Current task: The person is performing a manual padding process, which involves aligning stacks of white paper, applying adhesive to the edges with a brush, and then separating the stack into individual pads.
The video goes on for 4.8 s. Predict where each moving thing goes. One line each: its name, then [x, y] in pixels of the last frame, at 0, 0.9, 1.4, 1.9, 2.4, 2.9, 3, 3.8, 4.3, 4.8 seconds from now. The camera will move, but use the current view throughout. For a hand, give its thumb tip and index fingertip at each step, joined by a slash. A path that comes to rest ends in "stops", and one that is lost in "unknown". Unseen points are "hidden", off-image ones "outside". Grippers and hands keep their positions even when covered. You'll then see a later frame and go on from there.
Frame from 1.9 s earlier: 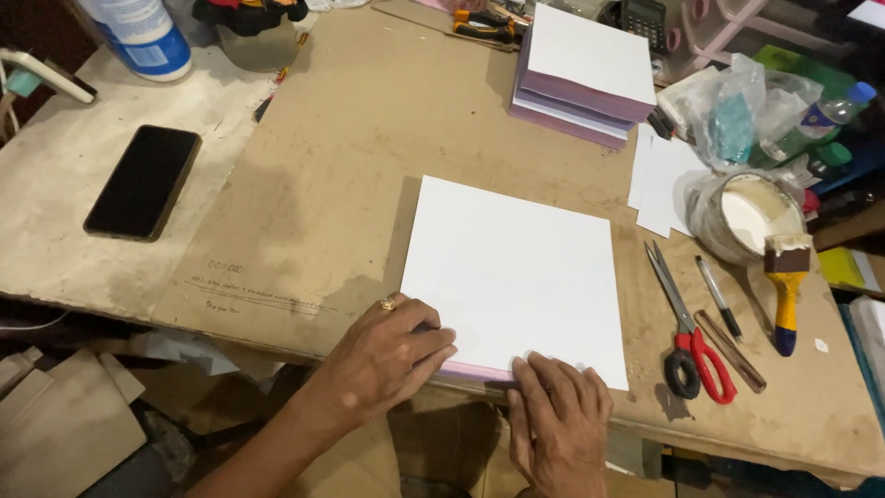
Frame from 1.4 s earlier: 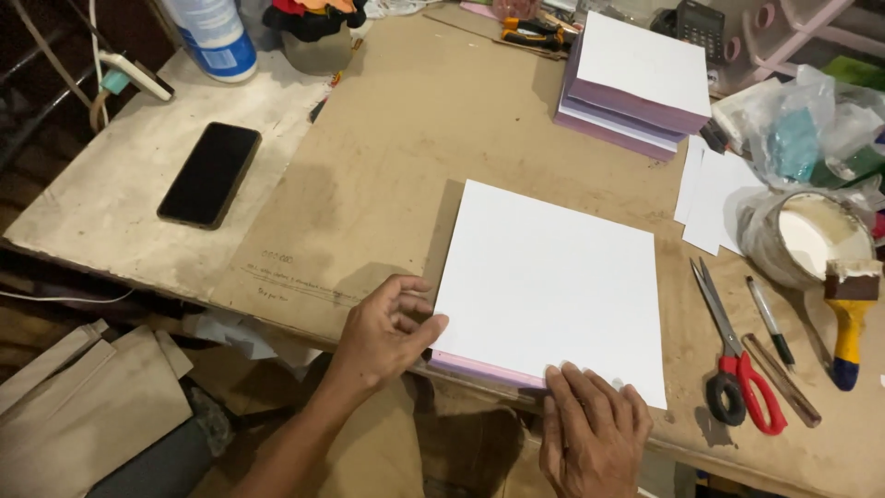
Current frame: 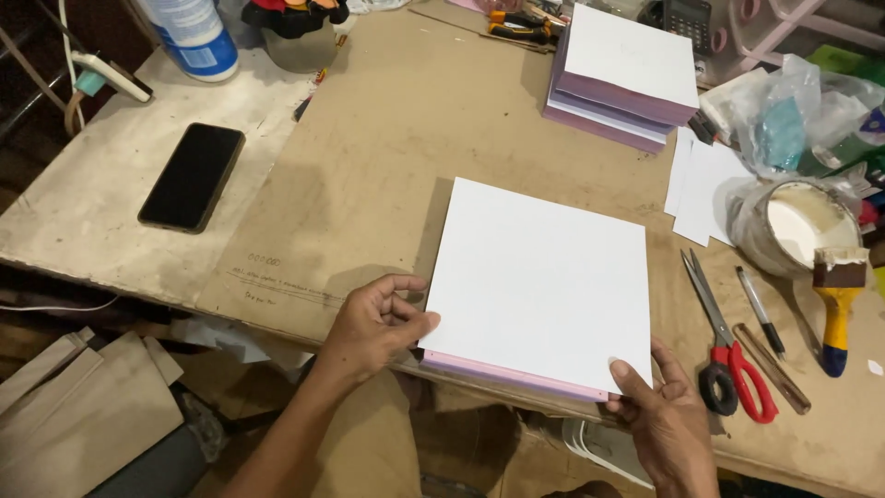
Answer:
yellow-handled glue brush: [838, 304] [838, 304] [838, 304] [838, 304] outside [849, 215] outside outside outside outside
left hand: [437, 317]/[427, 289] [432, 321]/[427, 297] [440, 326]/[481, 285] [526, 360]/[505, 280] [533, 345]/[519, 267] [529, 341]/[507, 293] [528, 337]/[509, 285] [529, 336]/[515, 273] [531, 343]/[521, 273] [534, 342]/[522, 270]
right hand: [614, 364]/[645, 335] [615, 366]/[644, 338] [615, 365]/[642, 335] [806, 315]/[809, 322] outside [842, 195]/[849, 245] outside/[884, 231] outside outside outside

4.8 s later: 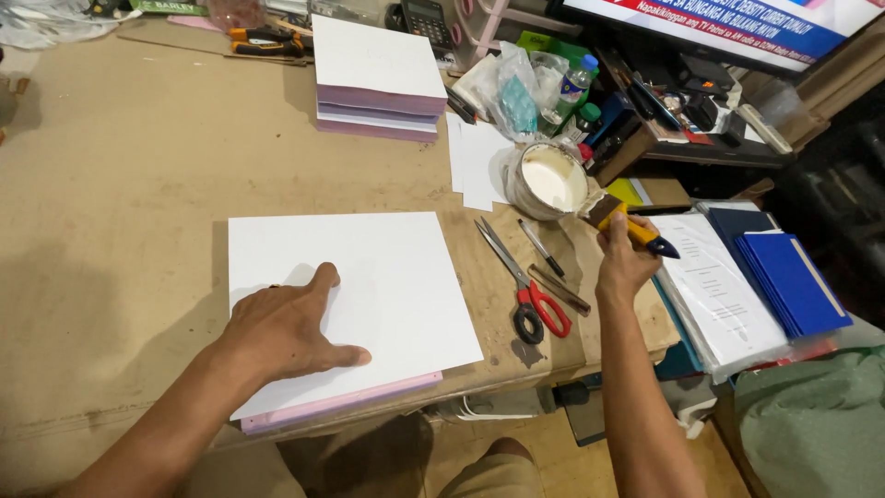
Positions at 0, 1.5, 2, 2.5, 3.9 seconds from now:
yellow-handled glue brush: [626, 225] [485, 404] [506, 373] [477, 384] [274, 465]
left hand: [356, 360]/[328, 293] [314, 368]/[317, 284] [309, 373]/[322, 270] [307, 376]/[317, 294] [298, 367]/[316, 283]
right hand: [618, 212]/[630, 218] [469, 407]/[473, 394] [476, 373]/[488, 365] [447, 384]/[459, 372] [258, 462]/[269, 407]

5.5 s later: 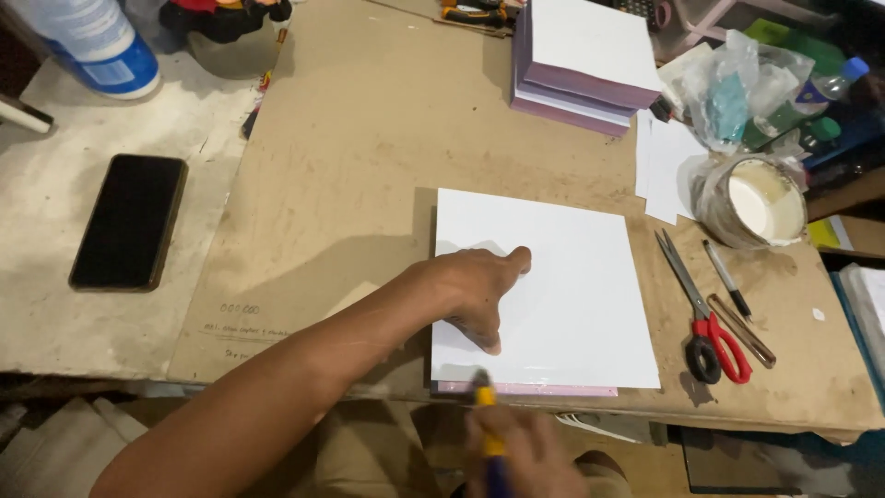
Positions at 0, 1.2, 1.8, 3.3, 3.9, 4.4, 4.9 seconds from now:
yellow-handled glue brush: [488, 426] [679, 430] [703, 425] [569, 435] [753, 449] [781, 267] [793, 294]
left hand: [487, 350]/[518, 273] [488, 354]/[515, 273] [486, 354]/[513, 274] [488, 354]/[514, 270] [489, 359]/[518, 271] [487, 360]/[495, 282] [487, 357]/[494, 283]
right hand: [465, 431]/[477, 406] [641, 415]/[650, 402] [685, 411]/[680, 402] [550, 435]/[551, 409] [724, 431]/[723, 420] [794, 266]/[776, 259] [598, 187]/[587, 193]

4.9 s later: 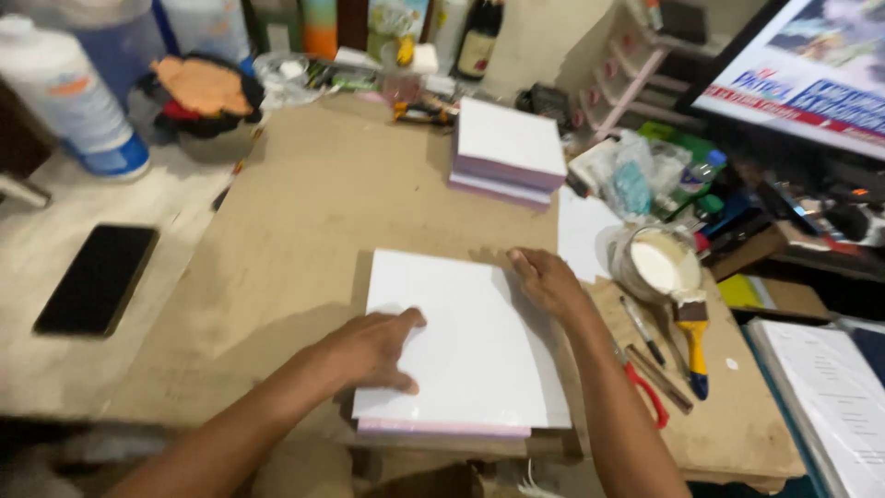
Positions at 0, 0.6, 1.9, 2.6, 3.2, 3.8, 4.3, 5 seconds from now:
white paper sheet: [456, 340] [465, 337] [611, 280] [622, 271] [602, 277] [637, 269] [653, 344] [523, 303]
white paper sheet: hidden hidden [464, 342] [419, 267] [100, 350] [113, 350] stops
left hand: [407, 394]/[420, 330] [402, 401]/[414, 331] [396, 308]/[381, 279] [298, 246]/[282, 207] outside [302, 310]/[300, 239] [522, 374]/[558, 338] [345, 356]/[349, 322]
right hand: [513, 251]/[511, 258] [550, 311]/[556, 294] [608, 363]/[612, 377] [610, 360]/[607, 355] [606, 353]/[600, 372] [665, 363]/[664, 332] [627, 369]/[686, 328] [596, 366]/[591, 362]

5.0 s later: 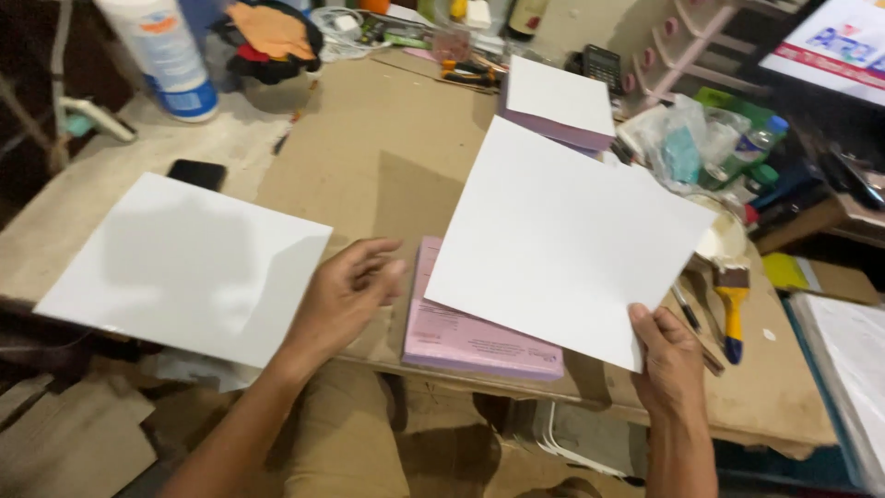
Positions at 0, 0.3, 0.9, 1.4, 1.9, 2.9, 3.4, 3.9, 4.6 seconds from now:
white paper sheet: [564, 246] [542, 244] [511, 269] [516, 279] [514, 277] [468, 285] [466, 291] [464, 292] [469, 284]
left hand: [401, 272]/[402, 247] [391, 277]/[398, 262] [407, 293]/[403, 262] [416, 303]/[411, 277] [428, 344]/[429, 312] [385, 325]/[399, 314] [409, 358]/[401, 337] [427, 367]/[428, 339] [432, 365]/[439, 353]
right hand: [633, 309]/[628, 306] [615, 314]/[614, 309] [594, 313]/[590, 312] [592, 324]/[588, 319] [588, 323]/[587, 322] [553, 318]/[556, 325] [553, 323]/[563, 330] [550, 324]/[560, 336] [550, 318]/[567, 337]

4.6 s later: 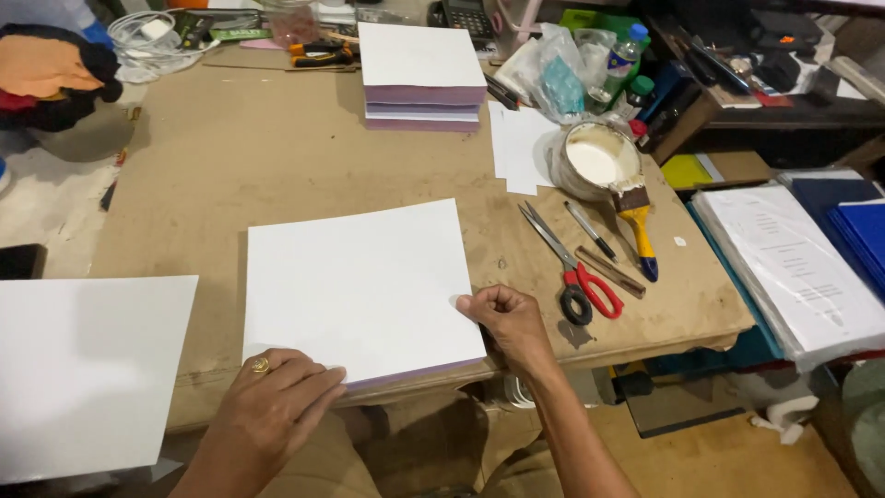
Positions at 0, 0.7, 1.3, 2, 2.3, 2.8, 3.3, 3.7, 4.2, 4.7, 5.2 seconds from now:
left hand: [339, 394]/[343, 378] [337, 392]/[344, 378] [333, 396]/[341, 390] [330, 394]/[337, 382] [338, 386]/[336, 381] [330, 399]/[338, 376] [300, 401]/[343, 384] [313, 382]/[317, 392] [337, 392]/[339, 383] [341, 392]/[350, 385] [339, 388]/[347, 371]
right hand: [458, 300]/[479, 314] [460, 299]/[478, 311] [479, 378]/[477, 351] [482, 376]/[474, 350] [483, 375]/[477, 348] [479, 370]/[471, 349] [489, 365]/[479, 349] [489, 363]/[481, 350] [417, 384]/[419, 364] [483, 370]/[457, 353] [630, 285]/[623, 293]

